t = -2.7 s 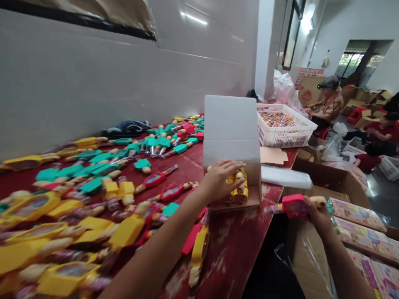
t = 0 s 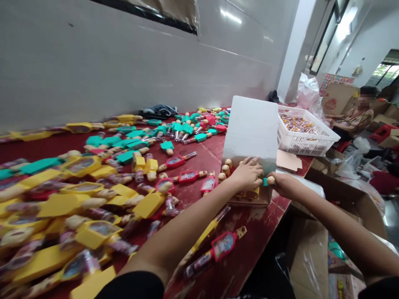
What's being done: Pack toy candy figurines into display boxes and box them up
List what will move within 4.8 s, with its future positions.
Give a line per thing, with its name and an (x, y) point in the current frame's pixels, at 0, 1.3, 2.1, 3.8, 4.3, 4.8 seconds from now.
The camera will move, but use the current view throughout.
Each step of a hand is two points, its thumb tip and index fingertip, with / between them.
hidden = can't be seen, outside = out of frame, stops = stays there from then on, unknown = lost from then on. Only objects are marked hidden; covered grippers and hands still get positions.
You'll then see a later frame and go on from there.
green toy candy figurine: (266, 181) (265, 170) (265, 178) (263, 174) stops
left hand: (260, 180)/(261, 178) (259, 176)/(270, 162) (263, 176)/(269, 164) (182, 144)/(173, 138) (182, 144)/(178, 143) (171, 153)/(162, 157)
right hand: (271, 187)/(269, 184) (270, 159)/(267, 157) (269, 181)/(270, 175) unknown

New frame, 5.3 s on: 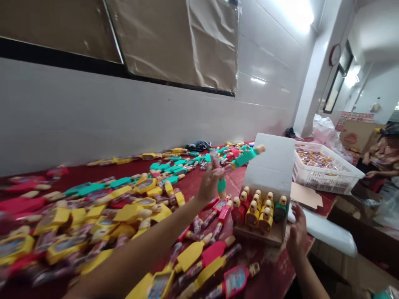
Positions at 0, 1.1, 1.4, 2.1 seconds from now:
green toy candy figurine: (221, 184) (279, 220) (281, 215) (283, 216)
green toy candy figurine: (245, 158) (258, 283) (259, 285) (286, 283)
left hand: (220, 169)/(219, 180) (256, 268)/(255, 263) (256, 269)/(256, 264) (274, 260)/(278, 258)
right hand: (292, 227)/(296, 206) (280, 211)/(281, 214) (281, 206)/(282, 199) (281, 271)/(281, 273)

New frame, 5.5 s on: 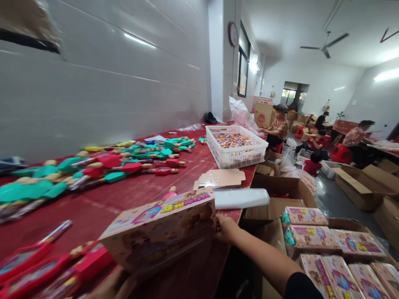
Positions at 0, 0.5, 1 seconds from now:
printed cardboard display box: (163, 234) (163, 236) (173, 230)
right hand: (213, 236)/(210, 221) (217, 235)/(216, 234) (170, 205)/(185, 189)

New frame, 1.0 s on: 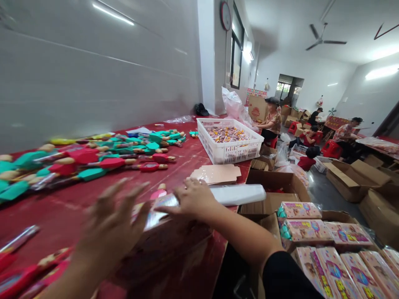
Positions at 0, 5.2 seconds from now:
printed cardboard display box: (163, 233) (157, 240)
right hand: (158, 207)/(176, 188) (288, 224)/(286, 223)

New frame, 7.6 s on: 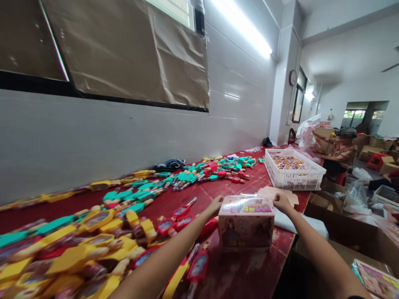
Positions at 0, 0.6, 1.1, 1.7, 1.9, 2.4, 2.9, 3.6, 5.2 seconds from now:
left hand: (228, 194)/(227, 199) (218, 214)/(214, 218) (217, 231)/(220, 227) (216, 229)/(218, 229) (215, 228)/(217, 230) (215, 215)/(214, 213) (219, 213)/(222, 202) (220, 218)/(223, 215) (232, 196)/(223, 206)
right hand: (269, 197)/(271, 197) (277, 209)/(273, 209) (276, 219)/(272, 200) (277, 219)/(274, 220) (279, 218)/(275, 214) (279, 204)/(277, 201) unknown

